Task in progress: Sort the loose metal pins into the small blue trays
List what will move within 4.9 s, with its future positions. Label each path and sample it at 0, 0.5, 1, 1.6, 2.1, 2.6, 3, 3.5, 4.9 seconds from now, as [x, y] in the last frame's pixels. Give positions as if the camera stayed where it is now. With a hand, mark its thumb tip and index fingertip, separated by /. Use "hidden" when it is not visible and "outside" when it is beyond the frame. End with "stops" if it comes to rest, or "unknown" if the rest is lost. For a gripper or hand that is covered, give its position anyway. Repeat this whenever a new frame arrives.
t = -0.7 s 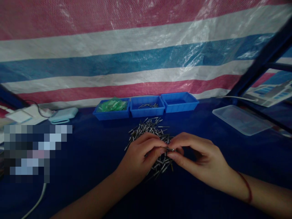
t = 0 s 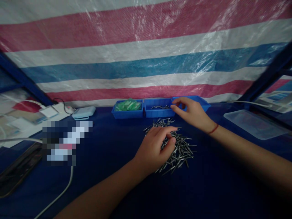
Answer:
left hand: [173, 139]/[178, 131] [173, 139]/[179, 134] [188, 133]/[187, 135] [190, 127]/[188, 130] [190, 130]/[189, 129] [191, 131]/[191, 130] [192, 132]/[192, 130] [188, 131]/[190, 129] [149, 129]/[153, 128]
right hand: [172, 106]/[172, 105] [195, 120]/[193, 123] [194, 123]/[190, 126] [192, 125]/[189, 128] [189, 134]/[186, 139] [191, 131]/[192, 142] [191, 130]/[191, 140] [197, 133]/[193, 130] [178, 117]/[176, 111]

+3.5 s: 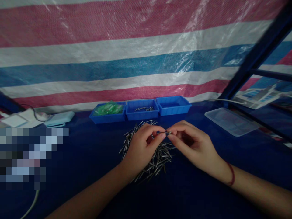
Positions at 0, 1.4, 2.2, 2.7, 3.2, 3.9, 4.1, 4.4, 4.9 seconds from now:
left hand: [163, 135]/[165, 134] [128, 135]/[132, 133] [137, 146]/[136, 144] [137, 145]/[140, 143] [134, 144]/[135, 146] [150, 146]/[150, 146] [150, 145]/[151, 146] [150, 145]/[150, 144] [149, 145]/[148, 144]
right hand: [170, 137]/[167, 134] [158, 120]/[156, 113] [163, 127]/[161, 119] [163, 128]/[161, 120] [163, 128]/[160, 121] [152, 144]/[151, 144] [152, 145]/[151, 142] [153, 145]/[152, 143] [152, 147]/[147, 148]

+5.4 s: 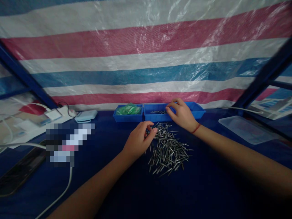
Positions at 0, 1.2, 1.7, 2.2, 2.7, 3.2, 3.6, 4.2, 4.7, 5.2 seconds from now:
left hand: [156, 130]/[155, 126] [164, 127]/[164, 128] [165, 128]/[164, 131] [176, 134]/[177, 135] [175, 132]/[178, 135] [176, 137]/[177, 139] [176, 137]/[178, 137] [177, 137]/[178, 135] [167, 111]/[166, 112] [165, 125]/[166, 126]
right hand: [168, 109]/[166, 109] [180, 128]/[178, 130] [179, 132]/[175, 130] [173, 137]/[171, 141] [177, 135]/[175, 140] [179, 137]/[179, 136] [181, 136]/[178, 135] [185, 137]/[180, 135] [183, 133]/[178, 127] [183, 126]/[180, 124]

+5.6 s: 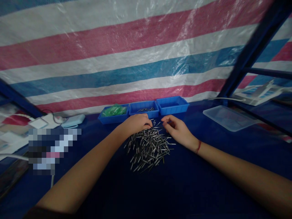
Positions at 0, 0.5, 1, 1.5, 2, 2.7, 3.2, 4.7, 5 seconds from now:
metal pin: hidden hidden [152, 129] [153, 135] [152, 134] [148, 103] hidden hidden hidden
left hand: [150, 127]/[152, 128] [149, 127]/[150, 130] [149, 130]/[150, 132] [154, 138]/[155, 140] [150, 136]/[151, 138] [138, 128]/[139, 129] [132, 127]/[137, 127] [142, 131]/[144, 133] [144, 130]/[144, 132]
right hand: [164, 123]/[162, 121] [164, 124]/[161, 122] [156, 130]/[156, 130] [155, 136]/[153, 137] [155, 135]/[153, 135] [151, 106]/[150, 108] [163, 124]/[161, 123] [164, 124]/[162, 126] [163, 124]/[161, 126]

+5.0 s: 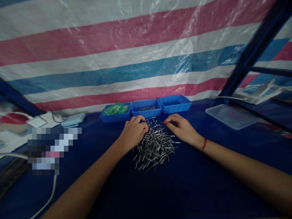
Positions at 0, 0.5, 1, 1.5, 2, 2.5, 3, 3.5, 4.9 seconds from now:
metal pin: hidden [149, 119] [158, 125] [161, 124] [160, 126] [156, 125] hidden hidden hidden
left hand: [147, 129]/[147, 131] [149, 126]/[150, 128] [157, 124]/[160, 123] [158, 126]/[160, 125] [156, 128]/[159, 125] [153, 126]/[156, 123] [137, 114]/[140, 113] [146, 127]/[150, 126] [146, 130]/[148, 130]
right hand: [167, 123]/[164, 124] [166, 124]/[163, 126] [160, 130]/[156, 133] [160, 128]/[161, 138] [162, 131]/[161, 127] [159, 127]/[165, 132] [142, 101]/[144, 107] [168, 117]/[167, 120] [167, 120]/[167, 123]

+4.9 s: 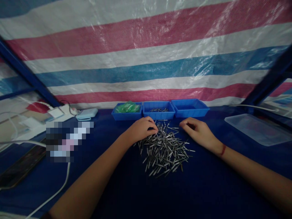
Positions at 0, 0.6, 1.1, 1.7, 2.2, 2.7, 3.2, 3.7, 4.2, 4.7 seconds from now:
metal pin: hidden hidden [167, 133] [177, 132] [178, 133] [177, 134] [169, 116] hidden hidden hidden
left hand: [157, 132]/[158, 132] [154, 131]/[155, 131] [164, 131]/[166, 131] [174, 135]/[178, 135] [176, 136]/[177, 134] [175, 135]/[177, 132] [166, 126]/[166, 123] [164, 132]/[167, 132] [163, 132]/[166, 132] [171, 127]/[173, 128]
right hand: [181, 124]/[180, 127] [181, 126]/[180, 130] [171, 139]/[170, 140] [179, 135]/[177, 132] [181, 135]/[179, 132] [177, 138]/[175, 137] [174, 116]/[172, 119] [171, 113]/[168, 112] [186, 121]/[183, 120] [186, 123]/[183, 123]

